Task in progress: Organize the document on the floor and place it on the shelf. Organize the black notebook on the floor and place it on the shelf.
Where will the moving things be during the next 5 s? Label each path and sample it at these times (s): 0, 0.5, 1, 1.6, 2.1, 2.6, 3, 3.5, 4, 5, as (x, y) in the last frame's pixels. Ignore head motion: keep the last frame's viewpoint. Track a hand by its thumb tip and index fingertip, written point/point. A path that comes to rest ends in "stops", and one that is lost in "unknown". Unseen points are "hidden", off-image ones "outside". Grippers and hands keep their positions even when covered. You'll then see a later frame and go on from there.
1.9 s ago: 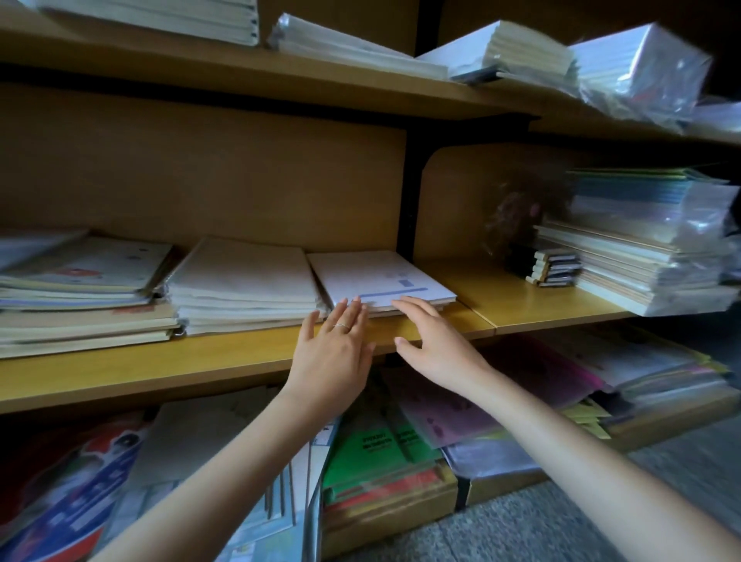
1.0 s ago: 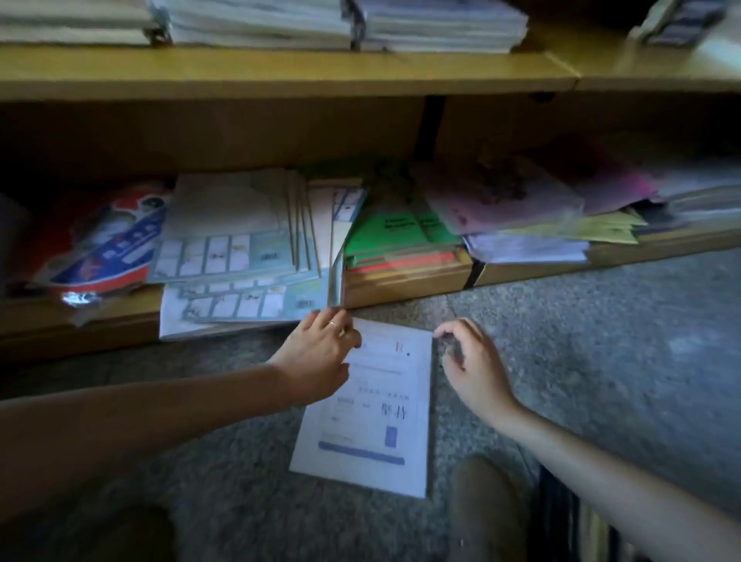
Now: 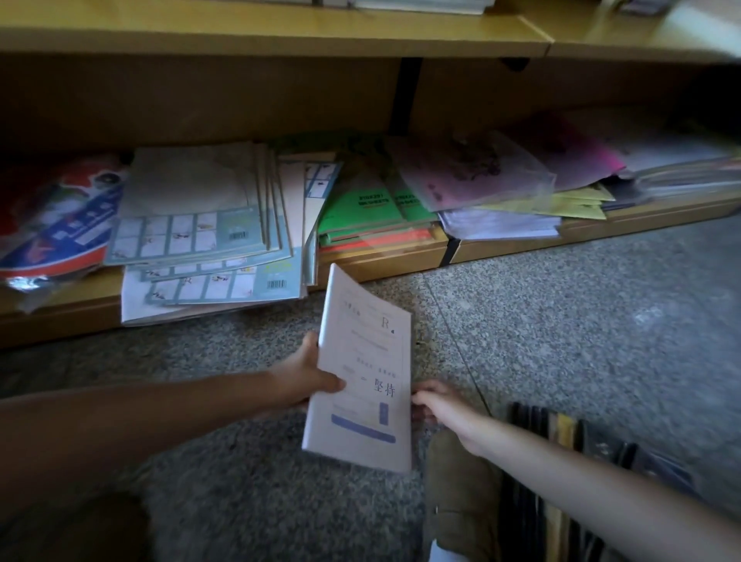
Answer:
white notebook with blue stripe: (364, 371) (424, 238) (414, 1) outside outside outside outside outside stops
large black notebook with orange band: (567, 498) (567, 498) hidden hidden hidden hidden hidden hidden hidden (578, 538)
left hand: (352, 389)/(333, 343) (389, 242)/(380, 206) outside outside (310, 40)/outside (313, 42)/outside (315, 46)/outside (316, 58)/outside (322, 88)/outside (590, 476)/(526, 466)
right hand: (411, 398)/(405, 394) (455, 278)/(431, 286) (462, 165)/(455, 119) (525, 2)/outside outside outside outside outside outside (632, 427)/(663, 414)

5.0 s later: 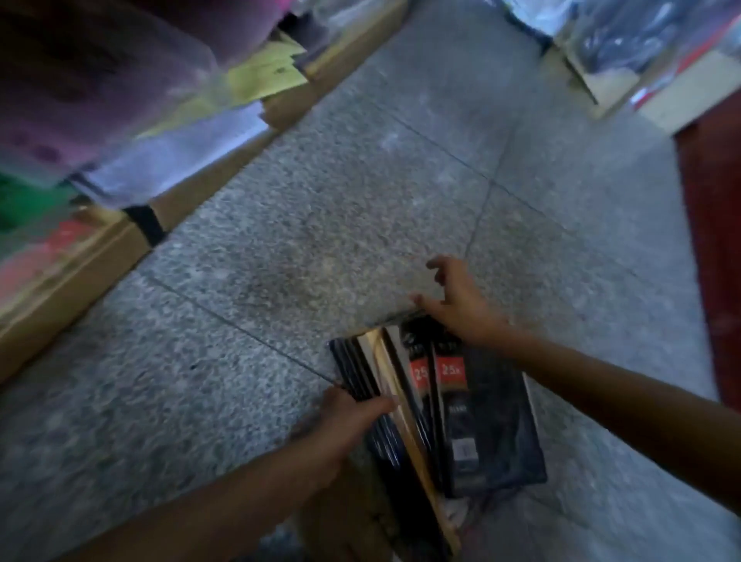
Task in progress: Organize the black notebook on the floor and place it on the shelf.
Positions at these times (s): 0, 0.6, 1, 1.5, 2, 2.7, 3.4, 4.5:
large black notebook with orange band: (423, 435) (413, 423) (327, 363) (270, 363) (296, 352) (282, 257) outside outside
small black diary with red label: (486, 411) (450, 381) (365, 308) (270, 294) (319, 288) (383, 281) (377, 278) (377, 278)
small black diary with red label: (424, 388) hidden hidden hidden hidden (334, 289) (325, 291) (325, 291)
left hand: (408, 385)/(364, 388) (395, 372)/(395, 376) (292, 317)/(291, 314) (242, 291)/(188, 270) (246, 261)/(219, 262) (238, 177)/(231, 167) unknown
right hand: (414, 299)/(427, 269) (461, 365)/(456, 360) (374, 289)/(383, 286) (286, 282)/(303, 273) (333, 282)/(324, 270) (336, 245)/(345, 210) outside outside

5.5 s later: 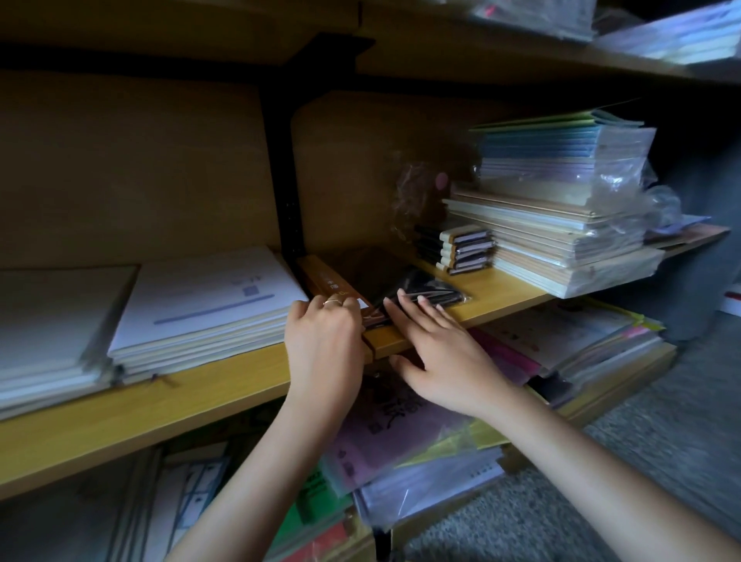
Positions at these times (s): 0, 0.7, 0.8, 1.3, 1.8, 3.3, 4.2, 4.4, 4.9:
large black notebook with orange band: (380, 284) (390, 320) stops
large black notebook with orange band: outside outside outside outside outside outside (433, 341) (428, 327) (398, 295)
left hand: (343, 357)/(342, 340) (421, 490)/(422, 469) outside outside outside (403, 513)/(402, 473) (418, 365)/(365, 300) (463, 417)/(443, 339) (392, 373)/(399, 346)
right hand: (387, 353)/(382, 290) (480, 469)/(459, 460) (507, 552)/(486, 551) outside outside outside (555, 387)/(540, 324) (529, 351)/(546, 316) (472, 333)/(492, 300)

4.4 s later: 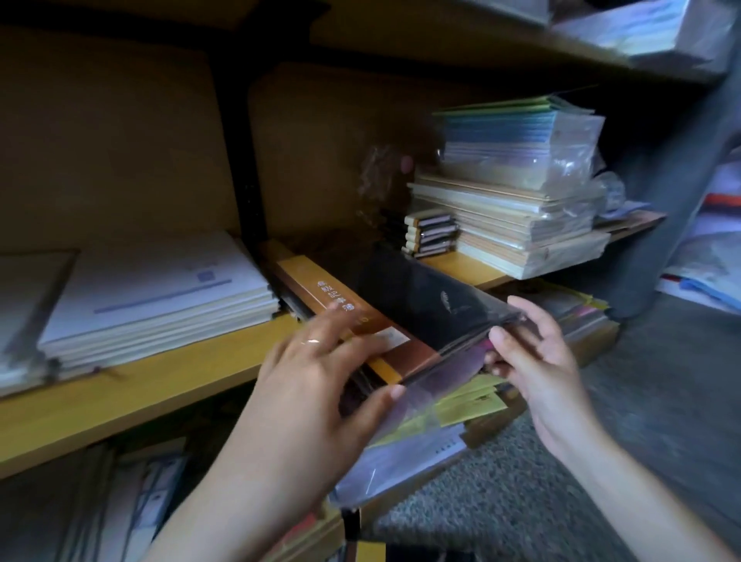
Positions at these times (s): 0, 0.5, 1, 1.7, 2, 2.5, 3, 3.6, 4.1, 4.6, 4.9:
large black notebook with orange band: (388, 307) (360, 274) (349, 264) (338, 325) stops
large black notebook with orange band: (405, 554) (405, 554) (405, 554) (405, 554) (405, 554) outside outside outside (448, 451) (376, 317) (369, 299)
left hand: (421, 393)/(404, 319) (355, 356)/(362, 329) (310, 312)/(318, 287) outside outside outside outside outside/(393, 559) (398, 424)/(387, 375) (338, 279)/(332, 265) (400, 336)/(342, 292)
right hand: (487, 329)/(503, 296) (435, 315)/(453, 282) (418, 312)/(407, 264) (460, 527)/(437, 493) outside outside outside outside (582, 506)/(520, 452) (524, 382)/(496, 351) (490, 314)/(469, 308)

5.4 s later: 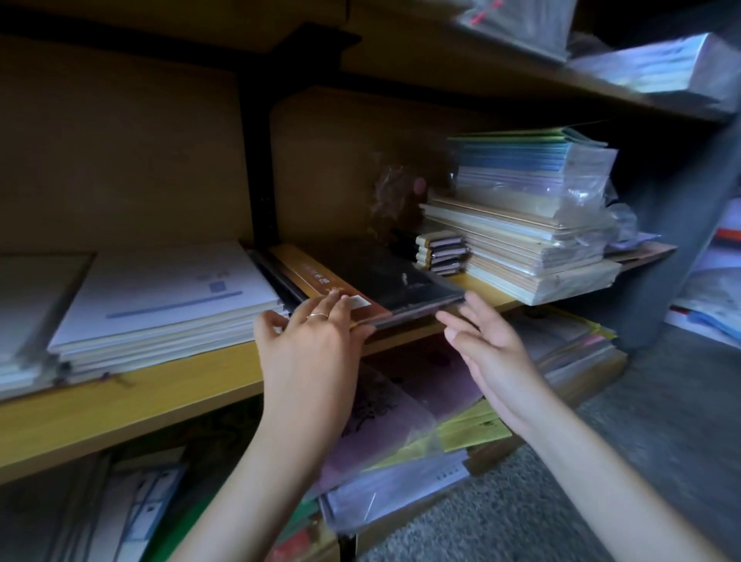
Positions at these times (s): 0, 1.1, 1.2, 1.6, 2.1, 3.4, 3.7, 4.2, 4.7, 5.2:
large black notebook with orange band: outside outside outside outside outside outside outside (423, 359) (398, 306) (386, 290)
left hand: (366, 325)/(348, 318) (386, 390)/(389, 383) (409, 513)/(407, 502) outside outside outside (460, 553)/(454, 556) (334, 289)/(346, 298) (399, 327)/(341, 283) (389, 357)/(369, 323)
right hand: (445, 333)/(463, 287) (457, 399)/(436, 384) (460, 479)/(442, 475) outside outside outside outside (601, 455)/(564, 430) (505, 313)/(488, 306) (481, 314)/(510, 291)

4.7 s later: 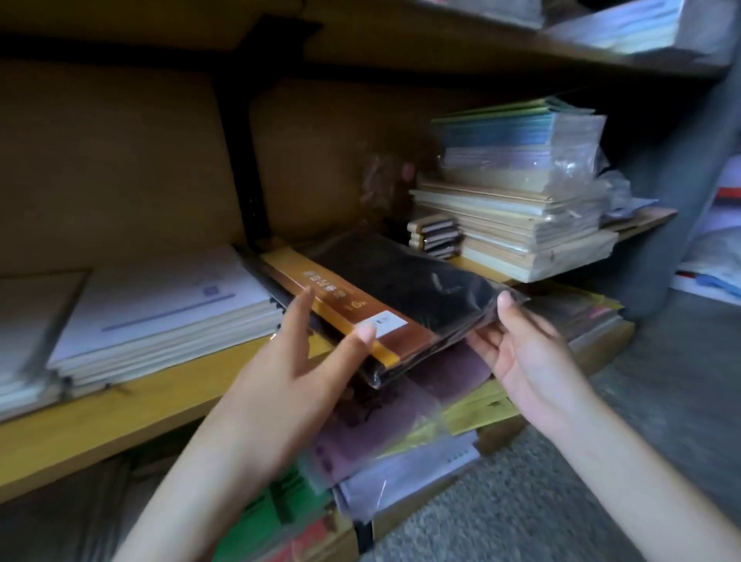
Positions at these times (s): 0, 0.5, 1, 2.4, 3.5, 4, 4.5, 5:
large black notebook with orange band: (382, 295) (372, 282) (349, 259) (371, 294) stops
small black diary with red label: outside outside outside outside outside (441, 267) (335, 237) (311, 232)
left hand: (380, 317)/(327, 278) (378, 347)/(359, 315) (345, 297)/(333, 281) outside outside (396, 307)/(383, 271) (350, 262)/(312, 251) (323, 258)/(310, 246)
right hand: (496, 294)/(479, 289) (472, 297)/(502, 271) (422, 320)/(407, 263) outside (658, 521)/(639, 524) (522, 326)/(522, 252) (413, 255)/(409, 228) (365, 286)/(356, 251)

